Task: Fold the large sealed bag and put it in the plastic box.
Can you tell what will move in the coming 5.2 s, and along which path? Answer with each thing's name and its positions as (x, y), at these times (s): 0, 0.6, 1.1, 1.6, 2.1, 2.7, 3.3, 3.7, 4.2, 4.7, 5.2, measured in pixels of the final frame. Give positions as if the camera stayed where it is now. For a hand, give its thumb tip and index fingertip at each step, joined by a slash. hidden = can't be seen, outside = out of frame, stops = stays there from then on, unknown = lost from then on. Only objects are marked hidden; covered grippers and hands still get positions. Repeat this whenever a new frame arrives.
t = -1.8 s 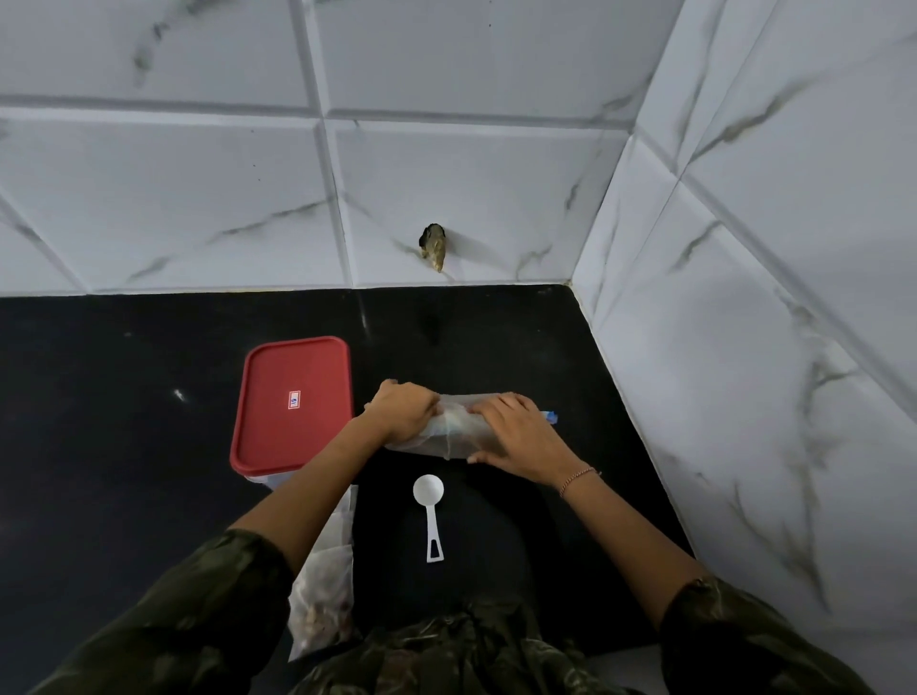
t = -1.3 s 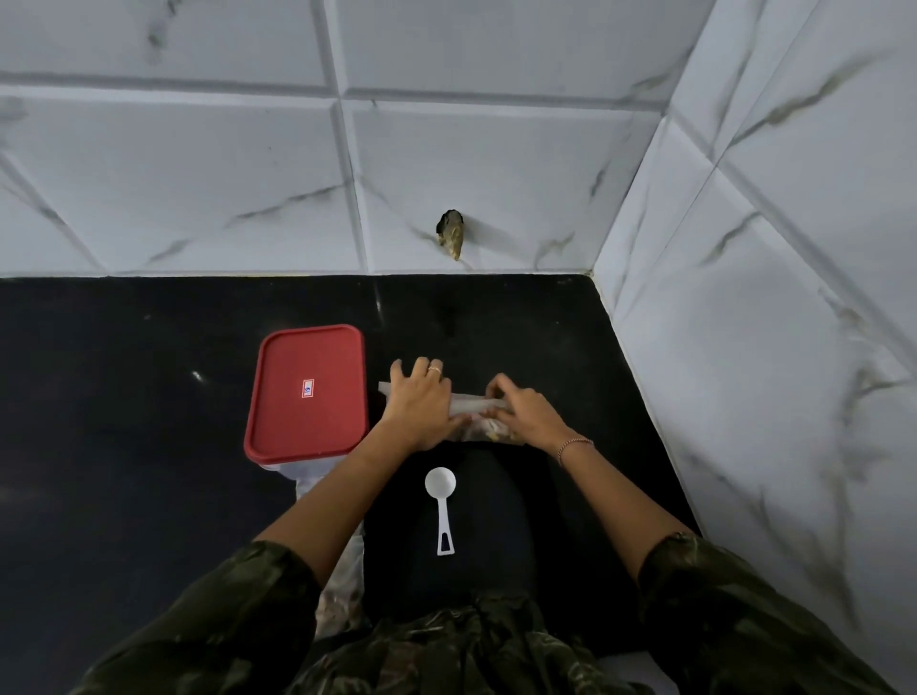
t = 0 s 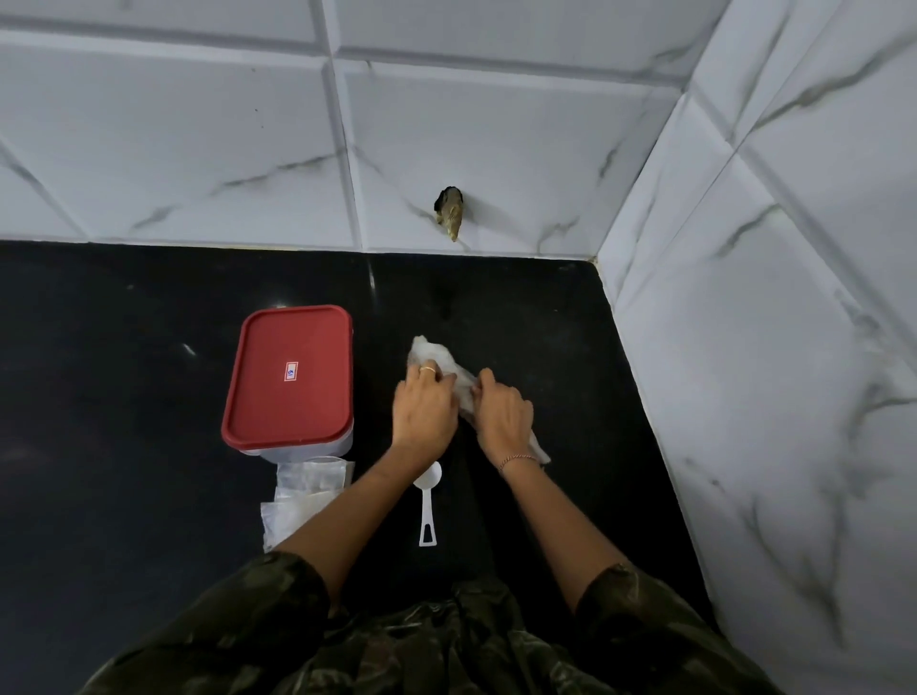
large sealed plastic bag with blue zipper: (463, 391) (493, 478) (493, 487) (490, 494) stops
red plastic lid: (289, 375) (289, 375) (289, 375) (289, 375) (289, 375) (321, 352) (324, 247) (430, 285) (440, 365) (421, 371) (421, 371)
clear plastic box: (297, 449) (297, 449) (297, 449) (297, 449) (297, 449) (309, 421) (326, 364) (317, 357) stops
left hand: (452, 391)/(449, 375) (503, 505)/(493, 438) (497, 516)/(487, 430) (466, 441)/(473, 422) (267, 374)/(225, 346) (318, 431)/(282, 367) (325, 423)/(275, 365) (323, 417)/(283, 411) (317, 414)/(281, 412) (323, 419)/(287, 393) (329, 398)/(317, 351)
right hand: (480, 391)/(482, 384) (490, 513)/(502, 466) (498, 525)/(494, 442) (494, 522)/(504, 427) (335, 439)/(318, 387) (336, 413)/(338, 380) (371, 217)/(383, 235) (481, 231)/(472, 248) (450, 302)/(451, 310) (435, 304)/(454, 303) (461, 363)/(461, 359)

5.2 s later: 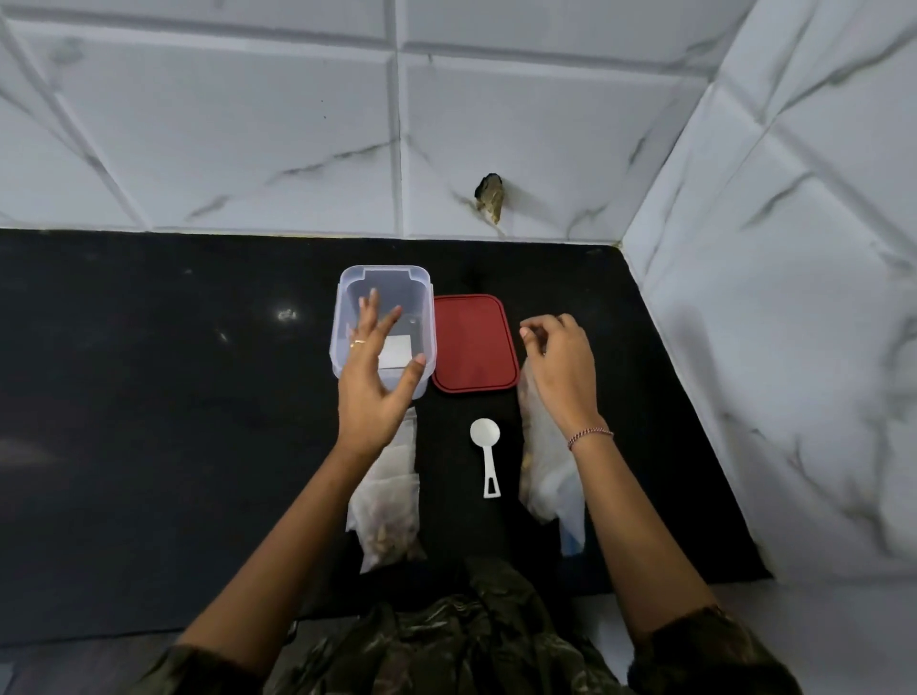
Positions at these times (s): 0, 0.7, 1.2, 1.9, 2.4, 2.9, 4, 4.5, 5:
large sealed plastic bag with blue zipper: (547, 459) (558, 436) (565, 447) (585, 457) (592, 457) (575, 456) (505, 332) (379, 233) (351, 265)
left hand: (423, 348)/(405, 309) (547, 453)/(533, 422) (557, 440)/(540, 434) (577, 453)/(569, 459) (569, 434)/(579, 423) (564, 436)/(572, 410) (510, 323)/(493, 314) (381, 230)/(371, 226) (352, 257)/(345, 249)
right hand: (528, 324)/(524, 322) (566, 449)/(574, 434) (572, 452)/(572, 447) (609, 506)/(614, 471) (631, 478)/(624, 459) (581, 464)/(593, 451) (496, 351)/(517, 333) (373, 249)/(400, 231) (342, 277)/(366, 263)

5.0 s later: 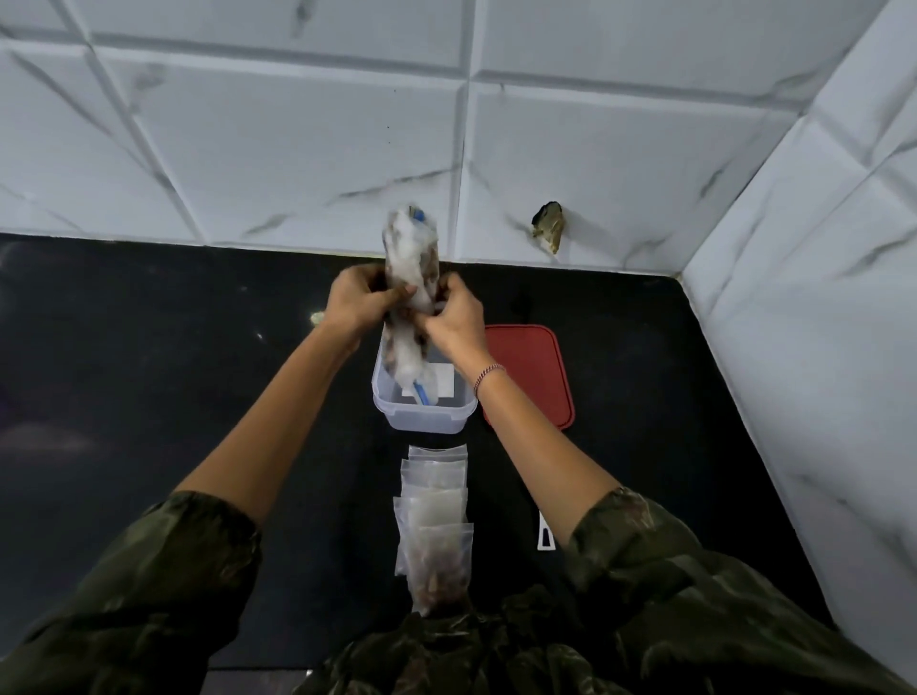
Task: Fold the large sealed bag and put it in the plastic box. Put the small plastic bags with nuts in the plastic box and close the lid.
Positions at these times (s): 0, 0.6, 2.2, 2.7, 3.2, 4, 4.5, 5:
large sealed plastic bag with blue zipper: (411, 298) (433, 337) (441, 379) (442, 390) (445, 398) (440, 416) stops
left hand: (413, 290)/(405, 280) (437, 340)/(412, 300) (425, 362)/(427, 340) (434, 373)/(426, 341) (436, 376)/(431, 361) (427, 440)/(416, 447) (410, 541)/(397, 525) (405, 528)/(400, 523)
right hand: (402, 310)/(425, 295) (432, 357)/(468, 289) (442, 351)/(432, 339) (438, 366)/(438, 337) (446, 373)/(441, 335) (436, 443)/(452, 426) (461, 531)/(461, 526) (457, 523)/(452, 516)

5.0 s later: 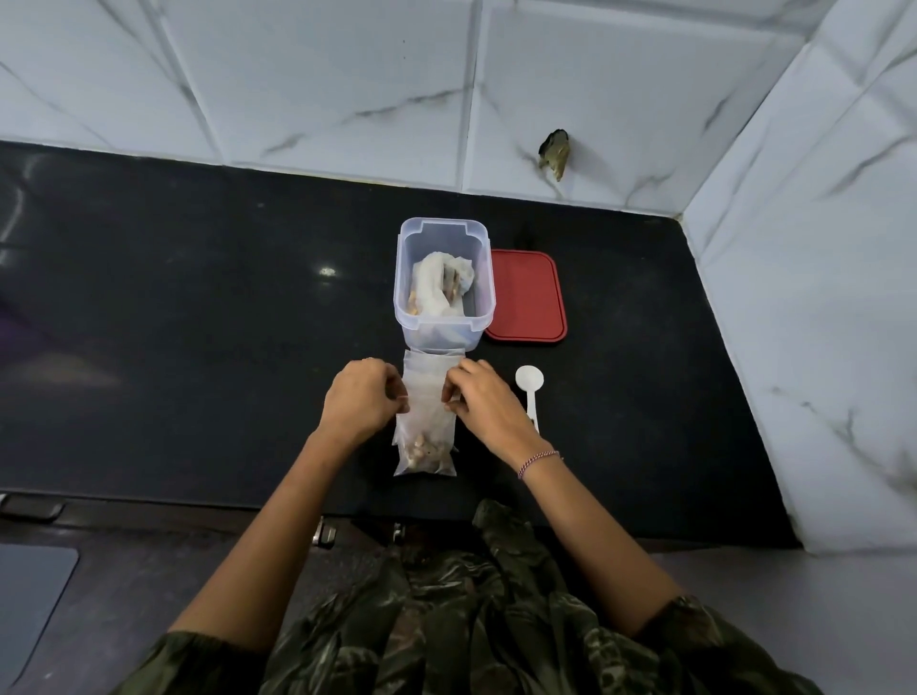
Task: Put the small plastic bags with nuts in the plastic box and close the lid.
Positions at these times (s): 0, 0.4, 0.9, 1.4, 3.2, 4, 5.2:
small plastic bag of nuts: (426, 437) (429, 439) (440, 361) (437, 256) (437, 232) (434, 254) (434, 254)
small plastic bag of nuts: (428, 390) (428, 390) (428, 390) (428, 390) (428, 390) (428, 410) (443, 339)
left hand: (405, 405)/(401, 399) (411, 423)/(401, 411) (417, 351)/(411, 347) (414, 233)/(411, 234) (420, 267)/(426, 273) (424, 380)/(401, 359) (426, 315)/(426, 324)
right hand: (451, 405)/(447, 397) (454, 421)/(453, 406) (457, 334)/(456, 336) (456, 229)/(453, 235) (446, 267)/(439, 255) (442, 388)/(459, 355) (468, 314)/(478, 326)

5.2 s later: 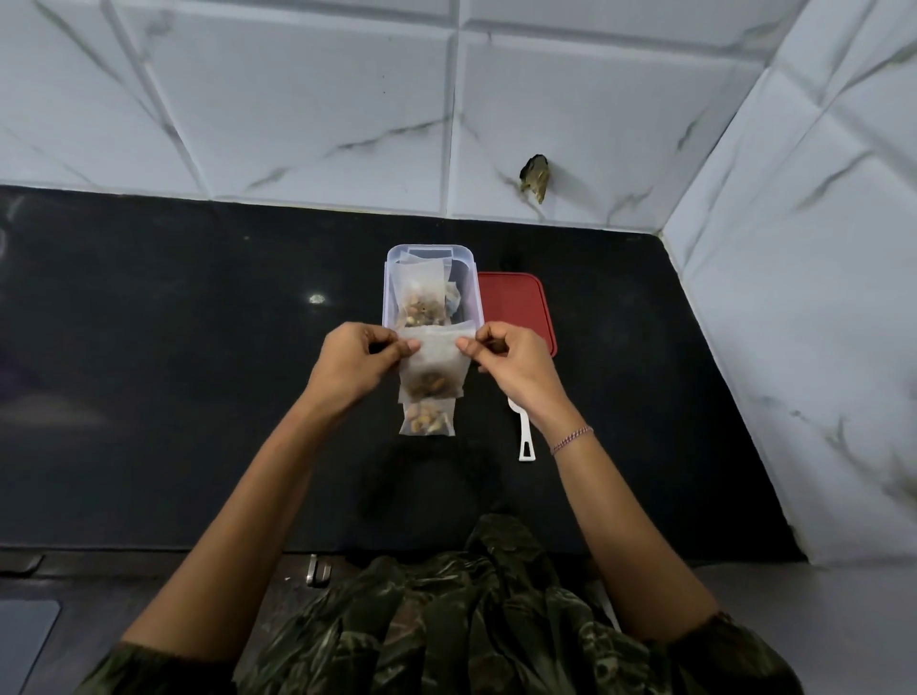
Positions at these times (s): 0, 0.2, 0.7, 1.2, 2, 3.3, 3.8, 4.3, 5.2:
small plastic bag of nuts: (433, 365) (437, 332) (428, 288) (425, 275) (424, 285) (422, 280) (421, 296) stops
left hand: (415, 342)/(415, 350) (416, 303)/(414, 317) (406, 265)/(401, 255) (411, 280)/(411, 263) (415, 314)/(420, 275) (423, 317)/(421, 272) (389, 315)/(386, 289) (398, 399)/(388, 376) (401, 382)/(400, 381)
right hand: (457, 339)/(467, 351) (460, 300)/(464, 314) (446, 266)/(446, 272) (433, 258)/(439, 264) (436, 320)/(428, 294) (438, 319)/(433, 267) (453, 323)/(459, 297) (455, 392)/(454, 388) (448, 379)/(445, 386)

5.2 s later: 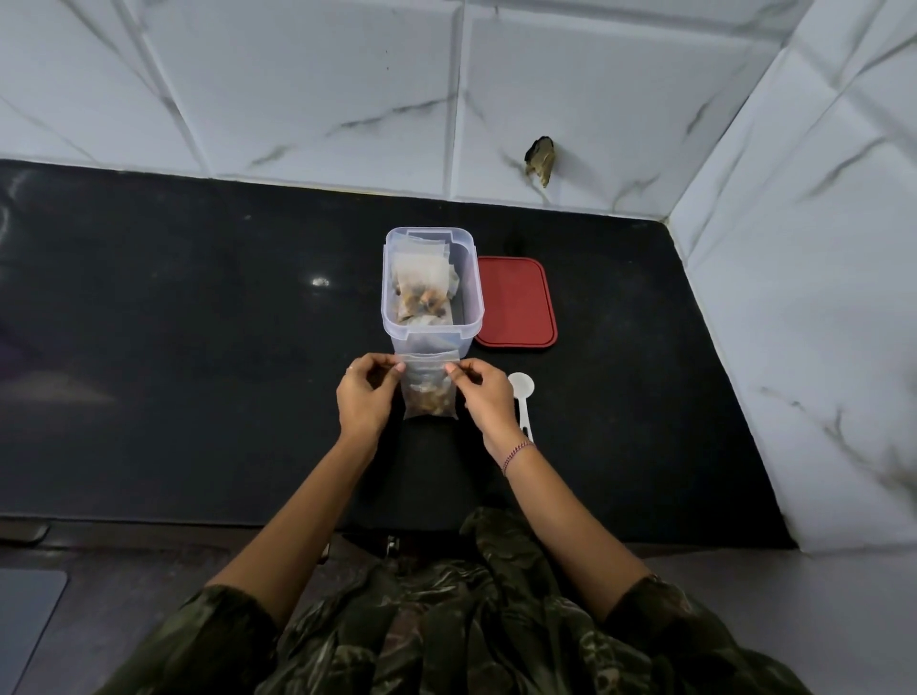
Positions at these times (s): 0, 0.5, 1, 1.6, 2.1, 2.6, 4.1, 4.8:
clear plastic box: (431, 291) (431, 291) (431, 291) (431, 291) (431, 291) (431, 291) (420, 308) (418, 309)
small plastic bag of nuts: (430, 385) (435, 327) (443, 267) (431, 258) (424, 272) (427, 259) (418, 283) (413, 301)
left hand: (399, 365)/(399, 364) (413, 309)/(413, 307) (427, 249)/(427, 243) (404, 230)/(416, 237) (397, 242)/(386, 212) (429, 294)/(430, 250) (412, 313)/(422, 276) (537, 313)/(520, 309)
right hand: (447, 363)/(443, 370) (454, 308)/(456, 305) (443, 247)/(442, 245) (458, 238)/(437, 251) (436, 248)/(436, 252) (435, 285)/(428, 257) (416, 315)/(432, 282) (541, 288)/(547, 285)

